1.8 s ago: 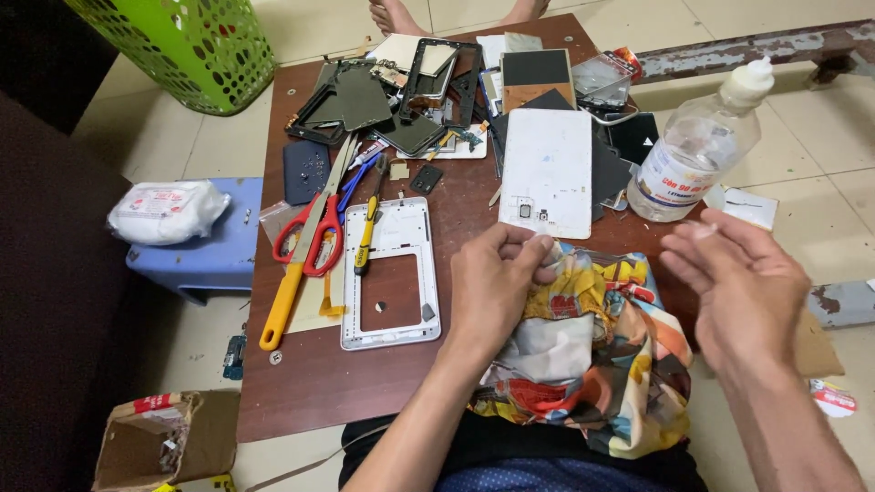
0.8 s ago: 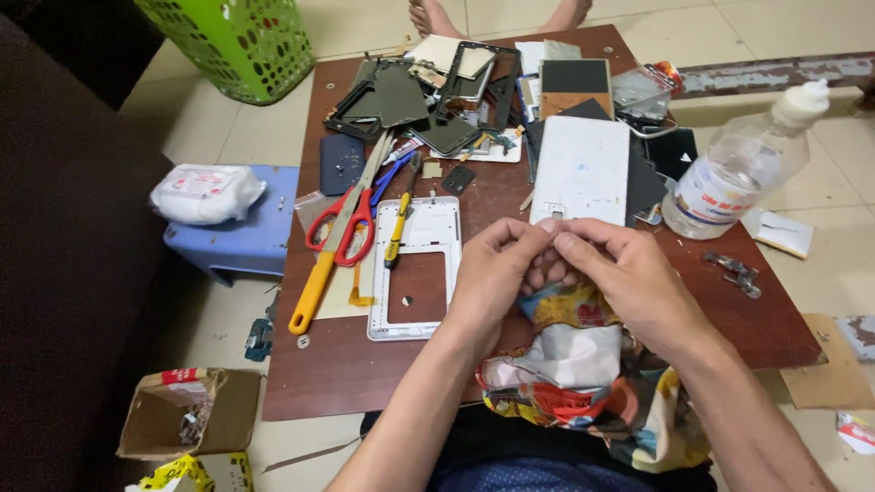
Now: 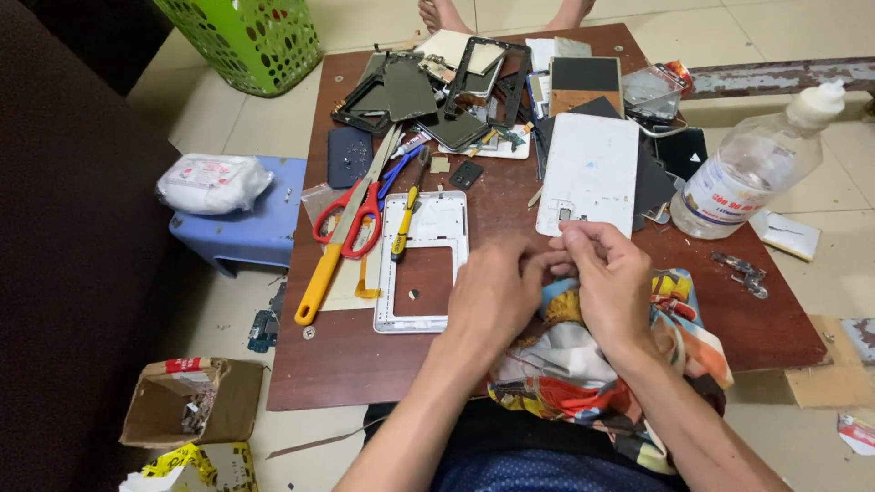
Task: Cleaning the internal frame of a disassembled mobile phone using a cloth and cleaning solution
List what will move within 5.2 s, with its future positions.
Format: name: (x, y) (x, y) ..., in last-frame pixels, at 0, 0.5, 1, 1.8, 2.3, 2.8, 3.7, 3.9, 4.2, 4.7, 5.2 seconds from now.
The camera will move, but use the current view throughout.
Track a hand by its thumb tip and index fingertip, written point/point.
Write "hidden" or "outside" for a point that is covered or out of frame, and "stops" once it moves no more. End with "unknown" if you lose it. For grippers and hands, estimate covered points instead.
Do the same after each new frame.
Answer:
small white wipe scrap: (556, 243) (558, 231) (564, 231) (573, 231) (568, 237) (561, 242) stops
thin small stick: (535, 198) hidden hidden hidden (543, 239) (541, 244) (535, 245) stops
left hand: (540, 259)/(540, 255) (533, 202)/(538, 193) (536, 194)/(533, 181) (519, 222)/(519, 235) (537, 244)/(537, 246) (542, 252)/(547, 251) (534, 249)/(542, 248) (537, 247)/(542, 244) stops
right hand: (570, 233)/(562, 229) (570, 233)/(566, 236) (585, 236)/(575, 220) (567, 240)/(571, 220) (567, 239)/(573, 227) (555, 251)/(556, 236) (569, 242)/(558, 231) stops

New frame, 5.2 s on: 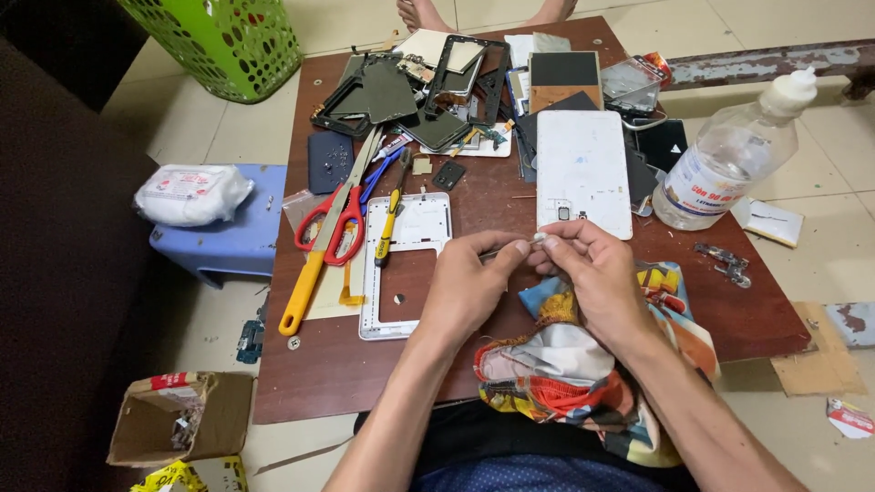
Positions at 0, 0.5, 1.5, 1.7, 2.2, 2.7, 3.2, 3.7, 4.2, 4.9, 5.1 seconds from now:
clear plastic solution bottle: (726, 159) (726, 159) (643, 215) (641, 217) (641, 218) (642, 218) (644, 217) (644, 219) (657, 209) (734, 172) (731, 174)
small white wipe scrap: (539, 238) (542, 233) (538, 218) (542, 223) (545, 228) (546, 230) (548, 230) (548, 231) (547, 230) (525, 228) (521, 226)
thin small stick: (517, 247) (516, 242) (516, 227) (517, 231) (518, 237) (517, 239) (519, 239) (519, 239) (518, 239) (509, 238) (505, 237)
left hand: (522, 249)/(529, 241) (518, 242)/(523, 244) (519, 225)/(522, 236) (521, 229)/(521, 236) (526, 233)/(523, 240) (525, 234)/(525, 244) (524, 235)/(526, 243) (526, 235)/(528, 245) (524, 236)/(526, 244) (510, 236)/(511, 241) (505, 234)/(505, 242)
right hand: (548, 241)/(542, 230) (679, 200)/(751, 183) (655, 249)/(653, 178) (657, 251)/(651, 182) (665, 252)/(652, 181) (672, 248)/(651, 188) (672, 246)/(656, 185) (674, 251)/(654, 188) (668, 238)/(677, 172) (687, 195)/(767, 162) (688, 196)/(767, 165)

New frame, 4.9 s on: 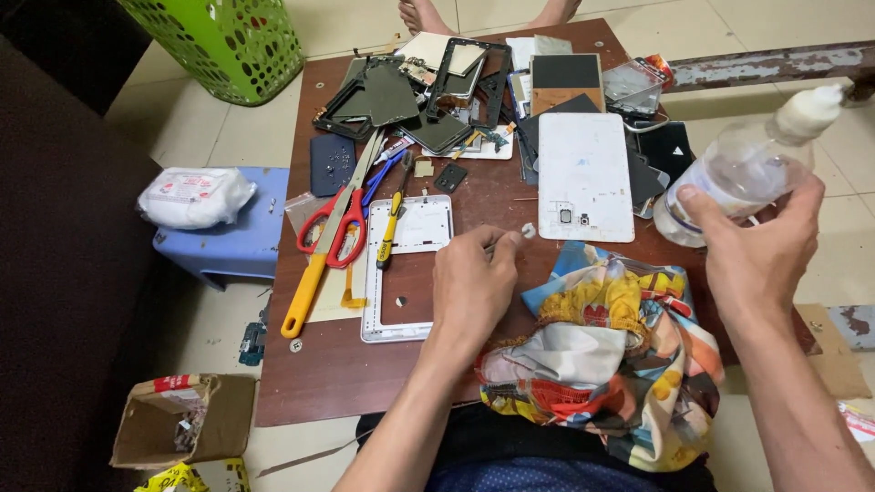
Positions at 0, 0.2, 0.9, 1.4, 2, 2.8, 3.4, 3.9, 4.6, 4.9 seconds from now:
white phone back cover: (584, 175) (584, 175) (584, 169) (541, 204) (530, 207) (534, 208) (530, 208) stops
small white wipe scrap: (528, 231) (523, 229) (510, 223) (526, 258) hidden hidden (534, 259) (534, 262) stops
left hand: (513, 239)/(514, 244) (507, 237)/(507, 245) (495, 235)/(501, 239) (517, 261)/(512, 269) (511, 266)/(502, 283) (518, 271)/(518, 285) (514, 264)/(518, 280) (518, 281)/(517, 289) (511, 283)/(513, 296) (508, 278)/(508, 285)
right hand: (690, 199)/(771, 166) (691, 199)/(772, 168) (538, 226)/(593, 170) (516, 264)/(569, 203) (510, 279)/(573, 208) (547, 257)/(573, 217) (550, 257)/(560, 237) stops

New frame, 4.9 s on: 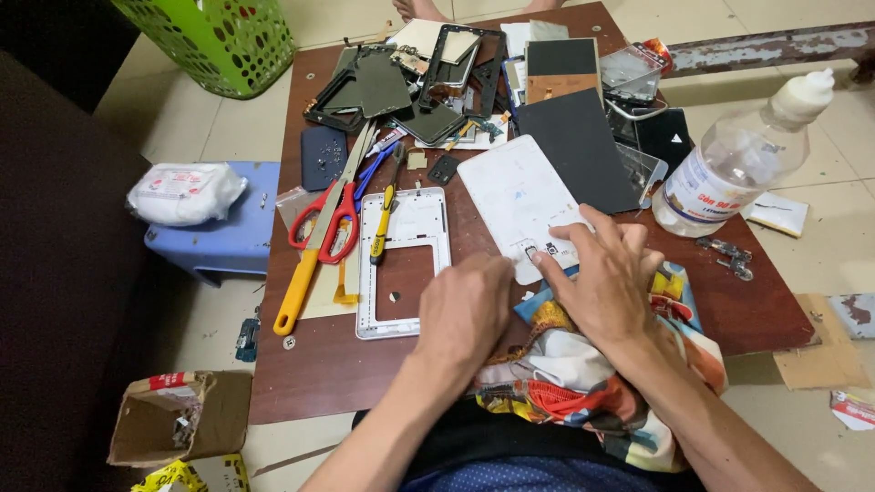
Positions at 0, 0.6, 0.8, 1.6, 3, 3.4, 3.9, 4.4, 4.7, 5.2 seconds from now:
left hand: (502, 271)/(503, 278) (515, 270)/(525, 269) (512, 270)/(519, 265) (511, 258)/(522, 254) (506, 260)/(513, 261) (514, 268)/(522, 272) (529, 262)/(531, 256) (518, 264)/(526, 254) (521, 260)/(529, 256) (513, 262)/(517, 274)
right hand: (539, 252)/(554, 234) (536, 263)/(537, 256) (537, 260)/(536, 256) (537, 251)/(561, 217) (538, 261)/(553, 228) (539, 262)/(554, 226) (534, 262)/(545, 241) (539, 257)/(539, 243) (543, 262)/(539, 250) (534, 261)/(550, 229)

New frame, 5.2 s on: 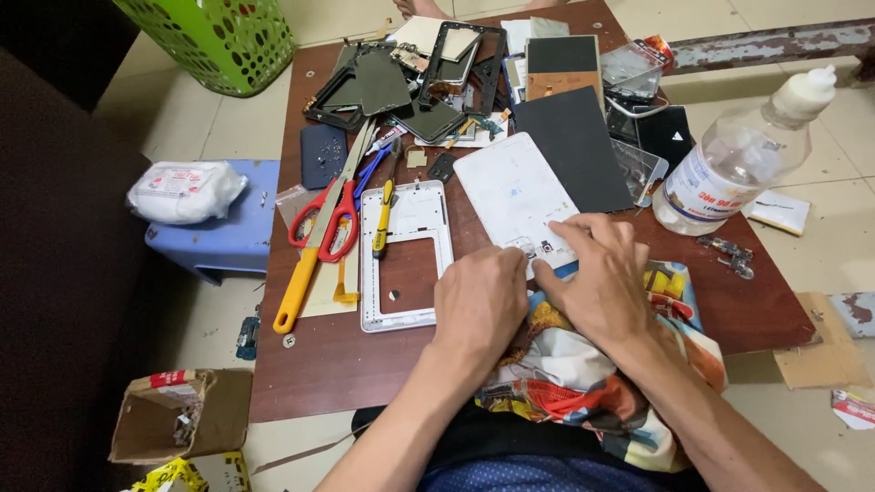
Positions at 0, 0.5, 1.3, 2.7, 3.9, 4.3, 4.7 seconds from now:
right hand: (535, 260)/(552, 228) (535, 262)/(551, 228) (536, 261)/(551, 228) (536, 261)/(550, 226) (537, 259)/(551, 226) (535, 259)/(549, 225) (534, 259)/(529, 247)

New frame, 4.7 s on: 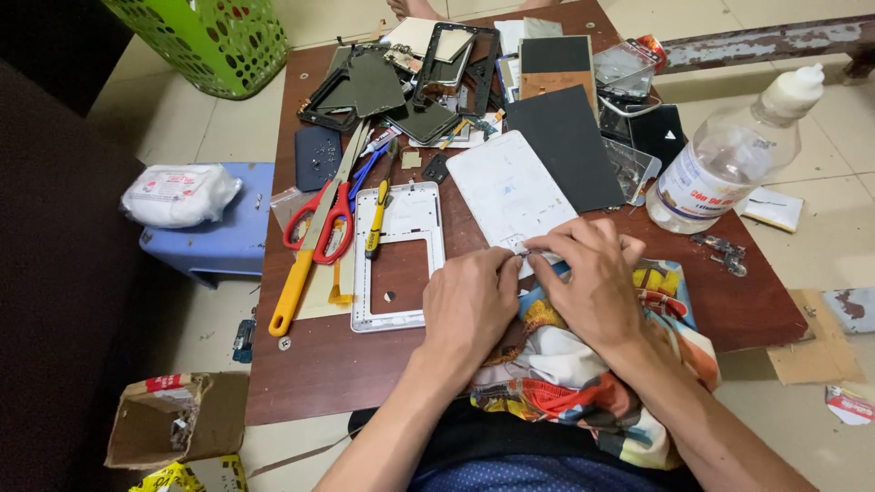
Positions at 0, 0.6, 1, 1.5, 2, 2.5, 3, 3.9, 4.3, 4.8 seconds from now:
white phone back cover: (513, 198) (512, 200) (513, 200) (512, 200) (512, 200) (511, 201) (512, 202) (513, 198) (538, 185) (558, 158)
small white wipe scrap: (522, 251) (520, 253) (521, 251) (522, 249) (522, 251) (521, 247) (523, 252) (524, 241) (507, 207) (519, 205)
left hand: (509, 266)/(512, 266) (510, 265)/(505, 256) (510, 258)/(514, 259) (506, 260)/(510, 274) (507, 262)/(515, 263) (507, 259)/(512, 268) (510, 259)/(515, 274) (515, 252)/(517, 253) (498, 222)/(501, 213) (507, 218)/(507, 223)
right hand: (531, 259)/(527, 247) (534, 256)/(530, 251) (529, 256)/(549, 215) (522, 259)/(547, 225) (525, 261)/(548, 225) (526, 262)/(547, 226) (526, 260)/(548, 227) (533, 245)/(561, 207) (571, 184)/(568, 194) (556, 190)/(569, 193)

